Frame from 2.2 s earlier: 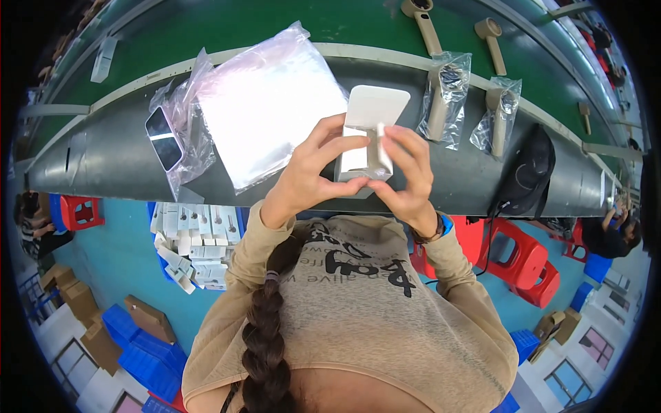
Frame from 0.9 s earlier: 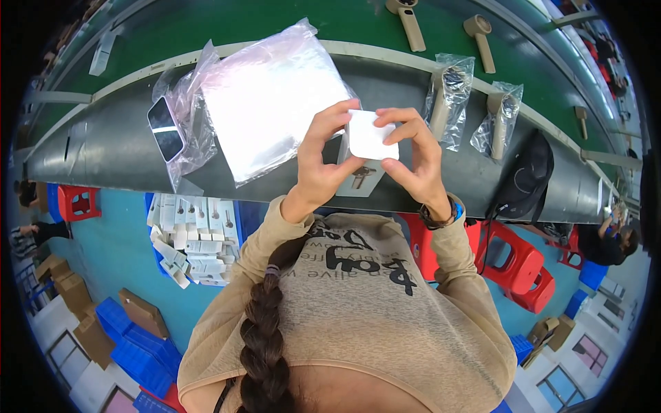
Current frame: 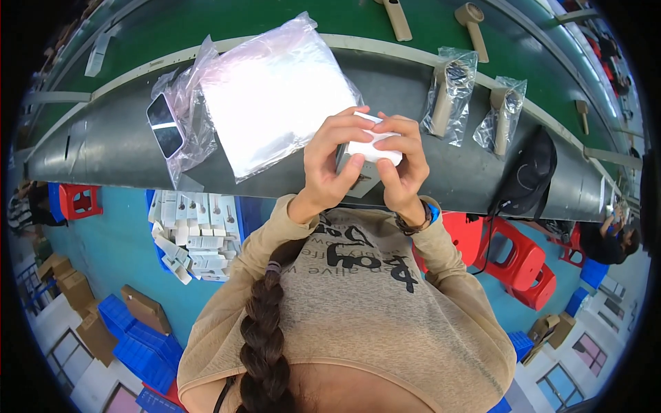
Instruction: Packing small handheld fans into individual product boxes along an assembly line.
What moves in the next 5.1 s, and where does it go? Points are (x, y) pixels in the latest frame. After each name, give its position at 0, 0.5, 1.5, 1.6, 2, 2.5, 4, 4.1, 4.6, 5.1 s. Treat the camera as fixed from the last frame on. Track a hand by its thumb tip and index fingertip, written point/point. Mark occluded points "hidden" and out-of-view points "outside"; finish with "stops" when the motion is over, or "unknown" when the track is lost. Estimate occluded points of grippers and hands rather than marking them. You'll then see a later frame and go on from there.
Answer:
white product box: (368, 153) (368, 154) (363, 164) (359, 163) (342, 35) outside outside stops
beige handheld fan: (395, 14) (395, 14) (395, 14) (395, 14) (395, 14) (395, 14) (414, 115) (415, 116) (390, 121) (383, 117)
left hand: (363, 151)/(369, 135) (359, 151)/(365, 139) (357, 166)/(343, 143) (346, 160)/(332, 132) (307, 126)/(301, 113) (328, 128)/(328, 115) (336, 129)/(334, 123) (333, 128)/(332, 121) (320, 112)/(322, 108) (318, 108)/(317, 105)
right hand: (373, 158)/(377, 144) (375, 157)/(378, 148) (350, 194)/(367, 172) (350, 189)/(384, 153) (358, 29)/(372, 17) outside (438, 123)/(446, 118) (438, 123)/(446, 118) (397, 133)/(430, 119) (395, 126)/(419, 120)

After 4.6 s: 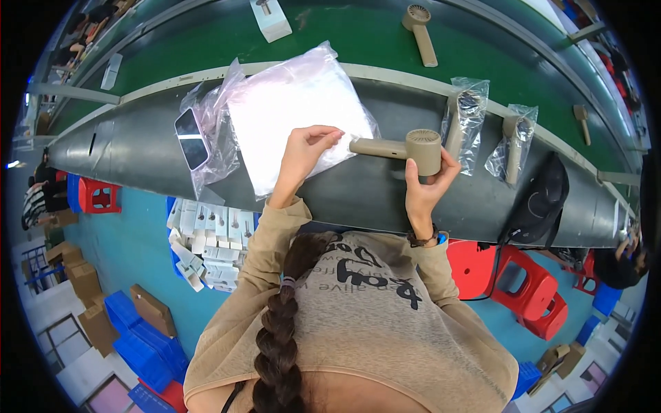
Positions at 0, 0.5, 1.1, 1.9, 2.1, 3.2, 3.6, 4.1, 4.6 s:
beige handheld fan: (403, 150) (397, 146) (391, 143) (353, 150) (355, 133) (432, 138) (437, 138) stops
beige handheld fan: (420, 33) (420, 33) (420, 33) (420, 33) (420, 33) (420, 33) (420, 33) (343, 11) (440, 129)
clear plastic bag: (336, 148) (339, 148) (337, 144) (351, 145) (354, 135) (427, 143) (435, 141) stops
left hand: (338, 139)/(340, 135) (336, 135)/(335, 132) (331, 126)/(329, 122) (341, 118)/(339, 112) (339, 111)/(337, 107) (377, 105)/(371, 96) (333, 151)/(331, 142) (339, 143)/(338, 135) (356, 158)/(353, 144)
right hand: (409, 161)/(442, 148) (409, 154)/(432, 149) (393, 159)/(434, 149) (354, 167)/(351, 128) (363, 153)/(363, 113) (449, 104)/(448, 103) (378, 15)/outside outside (473, 129)/(471, 122)

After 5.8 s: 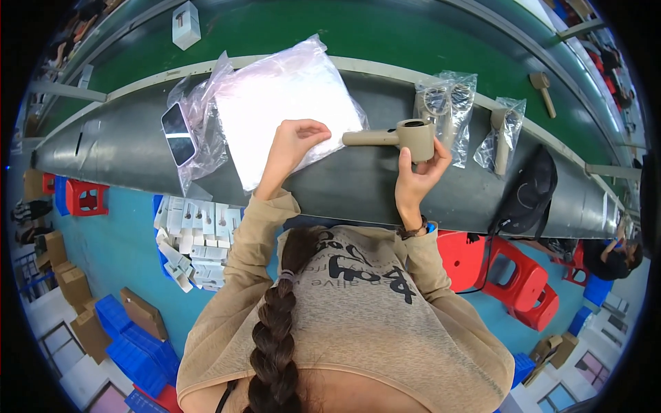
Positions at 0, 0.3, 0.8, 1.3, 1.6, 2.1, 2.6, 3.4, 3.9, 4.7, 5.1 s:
beige handheld fan: (395, 138) (388, 133) (339, 133) (345, 125) (368, 121) (397, 143) (442, 125) (432, 123) stops
beige handheld fan: (542, 92) (542, 92) (542, 92) (542, 92) (542, 92) (542, 92) (542, 92) (514, 64) (522, 68) (392, 133) (356, 135)
clear plastic bag: (330, 142) (331, 136) (327, 131) (338, 125) (365, 121) (396, 143) (438, 128) (432, 119) stops
left hand: (328, 136)/(326, 133) (324, 125)/(323, 124) (316, 109)/(316, 107) (317, 103)/(314, 98) (330, 85)/(327, 84) (378, 91)/(373, 90) (396, 85)/(395, 77) (329, 128)/(329, 123) (331, 131)/(330, 124) (332, 127)/(325, 113) (327, 122)/(326, 117)
right hand: (402, 149)/(434, 137) (390, 151)/(430, 140) (344, 156)/(352, 119) (347, 137)/(338, 99) (379, 127)/(368, 88) (410, 127)/(412, 118) (483, 126)/(486, 125) (510, 65)/(523, 63) (512, 54)/(523, 44) (395, 146)/(417, 139) (351, 154)/(387, 126)

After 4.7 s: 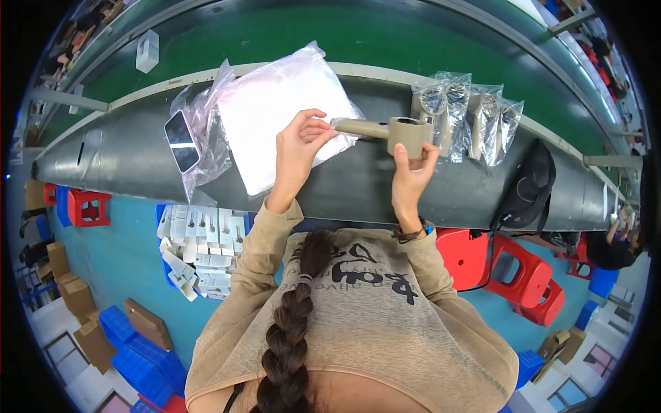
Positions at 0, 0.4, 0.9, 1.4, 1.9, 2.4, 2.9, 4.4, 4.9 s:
beige handheld fan: (390, 133) (357, 135) (337, 128) (368, 143) (378, 150) (386, 153) (393, 173) (397, 141) (397, 141)
clear plastic bag: (339, 134) (336, 136) (337, 130) (370, 145) (381, 152) (387, 156) (395, 175) (396, 144) (396, 144)
left hand: (332, 131)/(325, 117) (328, 125)/(326, 121) (319, 110)/(320, 105) (358, 99)/(357, 97) (377, 104)/(377, 101) (377, 114)/(373, 110) (377, 141)/(376, 138) (254, 237)/(237, 243) (259, 250)/(259, 254)
right hand: (394, 146)/(415, 139) (352, 155)/(385, 126) (359, 149)/(352, 114) (382, 132)/(381, 125) (391, 137)/(393, 131) (407, 135)/(397, 121) (410, 159)/(410, 153) (415, 121)/(413, 103) (415, 124)/(414, 110)

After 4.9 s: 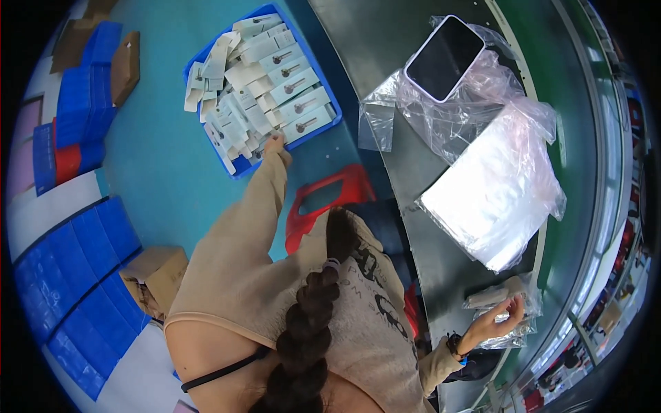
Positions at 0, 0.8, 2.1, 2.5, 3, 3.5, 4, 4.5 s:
beige handheld fan: (494, 294) (494, 294) (501, 315) (510, 388) (525, 357) (506, 330) (510, 312) (514, 317)
clear plastic bag: (492, 295) (492, 295) (499, 315) (514, 382) (529, 358) (506, 329) (511, 311) (515, 315)
white product box: (266, 145) (280, 123) (488, 309) (490, 318) (482, 319) (501, 325) (508, 302) (513, 308)
left hand: (288, 142)/(283, 143) (250, 146)/(260, 134) (464, 315)/(479, 316) (478, 319)/(495, 310) (470, 325)/(489, 310) (478, 326)/(494, 316) (479, 309)/(510, 295) (503, 303)/(524, 303)
right hand: (511, 300)/(520, 295) (528, 314)/(534, 310) (506, 311)/(526, 311) (517, 409)/(522, 410) (514, 340)/(537, 370) (477, 342)/(506, 334) (492, 319)/(507, 312) (499, 319)/(517, 317)

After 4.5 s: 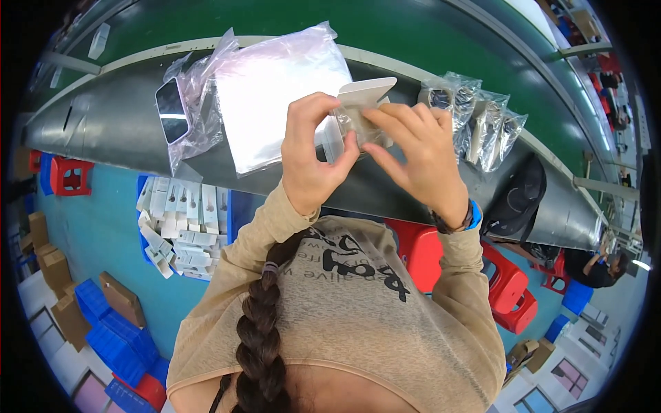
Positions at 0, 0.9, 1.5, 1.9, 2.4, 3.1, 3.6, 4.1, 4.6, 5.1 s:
white product box: (359, 124) (354, 134) (351, 137) (354, 141) (353, 155) (376, 165) (385, 140) (375, 144) (405, 150) (410, 139)
left hand: (350, 135)/(344, 110) (359, 157)/(349, 128) (352, 158)/(339, 134) (347, 160)/(347, 127) (365, 194)/(330, 101) (388, 209)/(390, 168) (352, 178)/(351, 107) (352, 180)/(347, 92) (364, 162)/(339, 109) (360, 149)/(344, 104)
right hand: (377, 144)/(376, 121) (353, 160)/(365, 129) (358, 157)/(359, 131) (358, 170)/(360, 133) (369, 153)/(394, 98) (383, 209)/(388, 146) (447, 127)/(421, 109) (438, 124)/(401, 104) (513, 158)/(506, 105) (485, 139)/(514, 119)

